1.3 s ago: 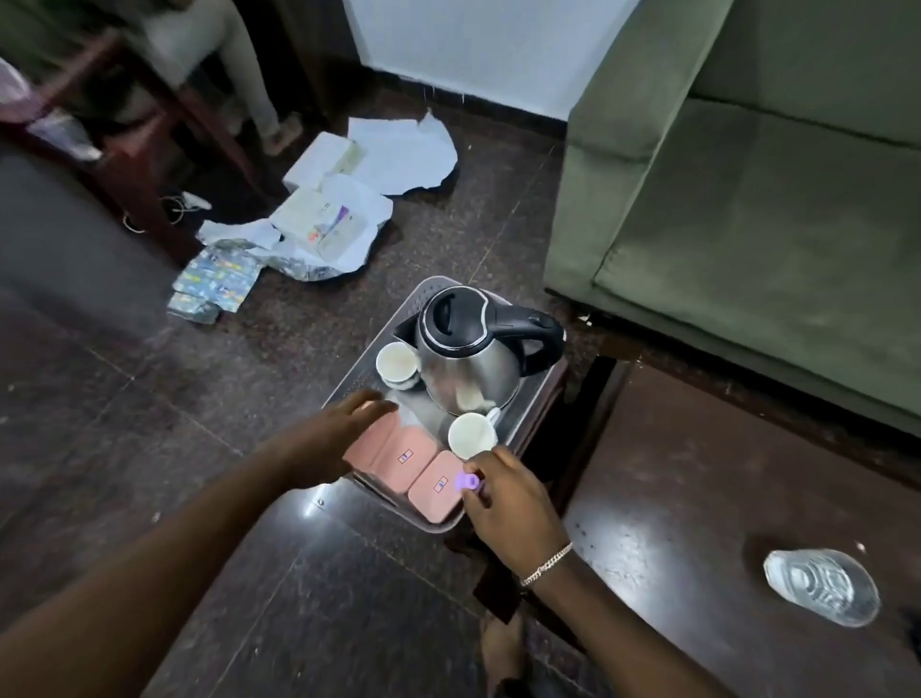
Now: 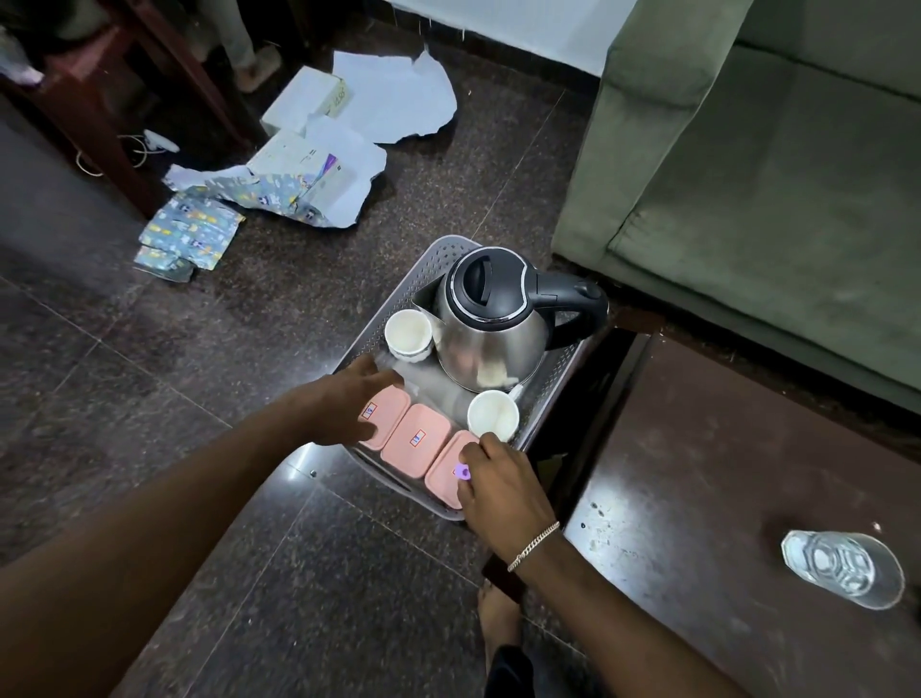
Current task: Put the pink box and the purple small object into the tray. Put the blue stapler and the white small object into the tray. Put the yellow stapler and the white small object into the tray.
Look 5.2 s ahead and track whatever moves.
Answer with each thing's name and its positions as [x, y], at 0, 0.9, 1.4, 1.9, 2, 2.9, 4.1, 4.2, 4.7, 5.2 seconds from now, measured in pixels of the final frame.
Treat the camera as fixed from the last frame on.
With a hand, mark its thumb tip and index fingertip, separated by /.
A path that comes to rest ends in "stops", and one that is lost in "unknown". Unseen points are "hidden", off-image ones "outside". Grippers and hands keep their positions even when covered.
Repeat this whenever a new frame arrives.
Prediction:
blue stapler: hidden outside outside outside outside [699, 540] [423, 429] stops
small round white object: hidden outside outside outside outside [610, 527] [401, 452] stops
left hand: [371, 429]/[400, 380] [703, 588]/[706, 483] outside outside outside [629, 547]/[623, 530] [410, 463]/[388, 426] [431, 460]/[410, 416] [677, 516]/[664, 459] outside/[918, 632]
right hand: [468, 487]/[469, 472] [731, 581]/[755, 532] outside outside outside [684, 551]/[691, 508] [444, 431]/[447, 398] [467, 437]/[475, 398] [693, 522]/[715, 481] outside

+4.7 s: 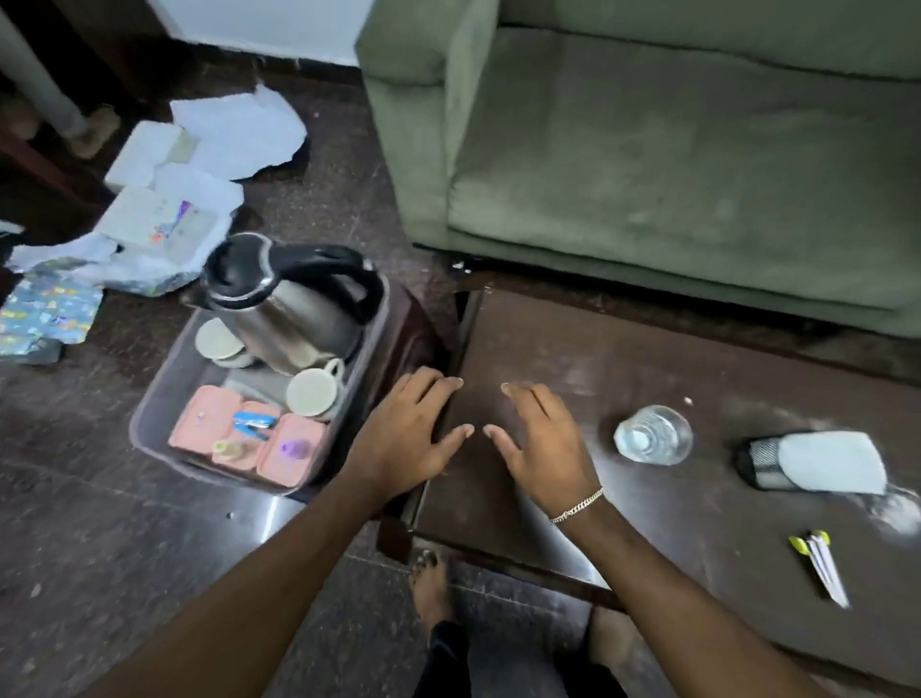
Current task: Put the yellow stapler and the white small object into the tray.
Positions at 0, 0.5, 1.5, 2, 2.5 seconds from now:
yellow and white stapler: [822, 564] [822, 564] [799, 559] [646, 434] [351, 373]
left hand: [470, 427]/[456, 382] [711, 516]/[702, 471] [797, 551]/[809, 543] [641, 438]/[650, 417] [331, 393]/[331, 363]
right hand: [490, 429]/[504, 390] [720, 510]/[740, 480] [822, 586]/[831, 583] [674, 459]/[684, 451] [372, 383]/[377, 368]

